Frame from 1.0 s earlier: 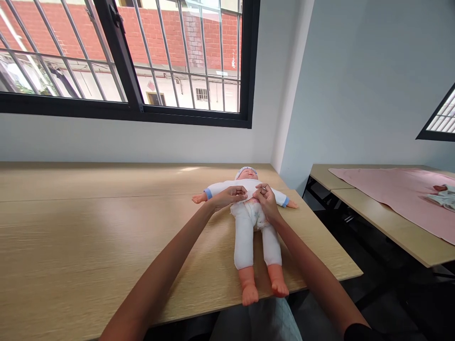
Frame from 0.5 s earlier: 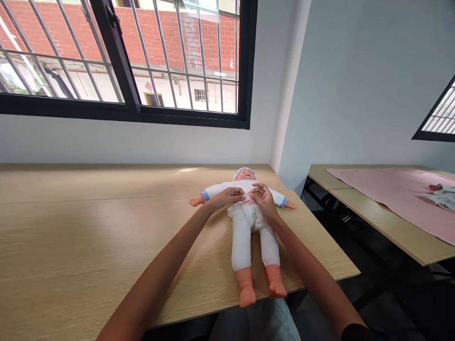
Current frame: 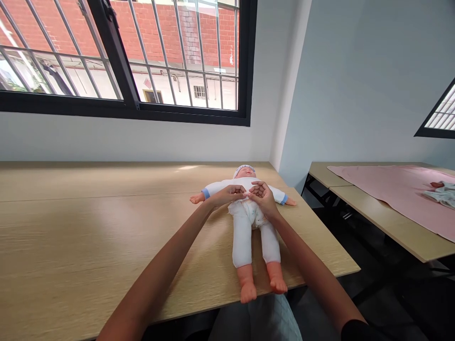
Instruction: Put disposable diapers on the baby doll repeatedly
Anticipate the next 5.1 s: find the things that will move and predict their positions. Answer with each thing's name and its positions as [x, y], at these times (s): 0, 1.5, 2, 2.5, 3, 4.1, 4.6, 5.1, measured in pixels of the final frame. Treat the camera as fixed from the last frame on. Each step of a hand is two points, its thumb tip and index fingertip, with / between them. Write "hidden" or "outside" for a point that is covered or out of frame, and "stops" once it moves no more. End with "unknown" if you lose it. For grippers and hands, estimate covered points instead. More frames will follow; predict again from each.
left hand: [249, 196]/[245, 200] [247, 197]/[243, 199] [247, 197]/[243, 199] [248, 198]/[244, 201] [250, 199]/[245, 197] [247, 198]/[246, 199] [214, 190]/[215, 190] [201, 199]/[202, 198]
right hand: [247, 194]/[253, 184] [252, 194]/[251, 181] [251, 194]/[253, 180] [254, 191]/[256, 181] [256, 189]/[256, 182] [288, 193]/[288, 190] [292, 194]/[295, 190] [289, 194]/[291, 190]

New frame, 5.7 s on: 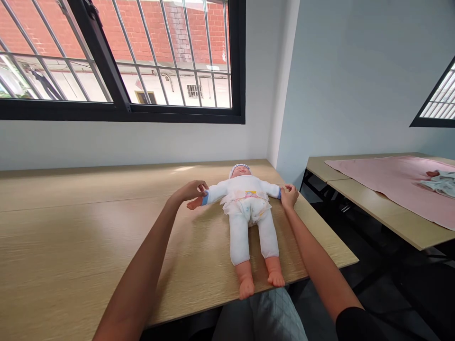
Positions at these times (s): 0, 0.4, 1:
left hand: [203, 195]/[207, 193] [199, 200]/[204, 194] [192, 197]/[195, 196]

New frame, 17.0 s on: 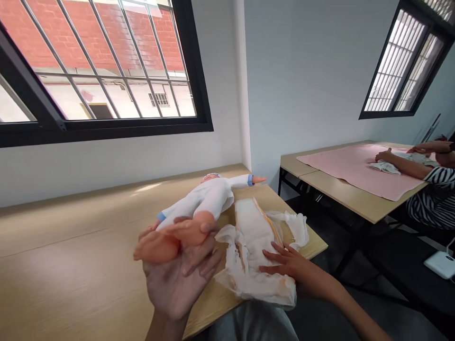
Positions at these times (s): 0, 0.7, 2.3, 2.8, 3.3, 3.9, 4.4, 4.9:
baby doll in white outfit: [203, 204] [213, 190] [209, 186] [210, 196] [215, 219] [218, 211] [220, 218] [221, 222]
white disposable diaper: [257, 248] [236, 241] hidden hidden [229, 245] [227, 236] [229, 245] [231, 248]
left hand: [159, 230]/[185, 233] [184, 189]/[207, 187] [185, 180]/[211, 177] [195, 200]/[218, 205] [216, 280]/[237, 289] [221, 263]/[230, 270] [226, 293]/[234, 308] [215, 314]/[241, 289]
right hand: [288, 282]/[259, 271] [241, 269]/[220, 255] unknown

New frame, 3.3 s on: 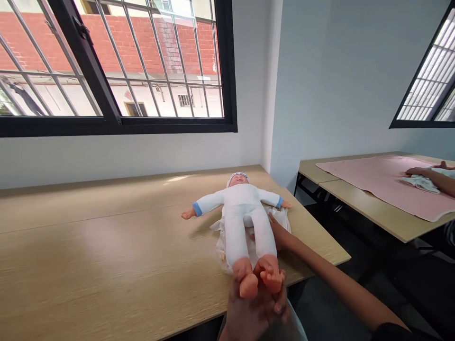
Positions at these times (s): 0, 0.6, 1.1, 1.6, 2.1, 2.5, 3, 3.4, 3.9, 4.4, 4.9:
left hand: [249, 264]/[268, 274] [256, 248]/[265, 255] [258, 275]/[266, 289] [242, 295]/[265, 278] [225, 302]/[227, 322] [226, 259]/[233, 252] [223, 273]/[220, 281] [213, 240]/[214, 245] [216, 231]/[213, 231] [216, 227]/[218, 228] unknown
right hand: [257, 240]/[247, 230] [262, 241]/[255, 229] [263, 239]/[253, 228] [271, 228]/[264, 225] [275, 245]/[272, 239] [255, 272]/[251, 274] [255, 275]/[251, 276] [255, 274]/[252, 277] stops

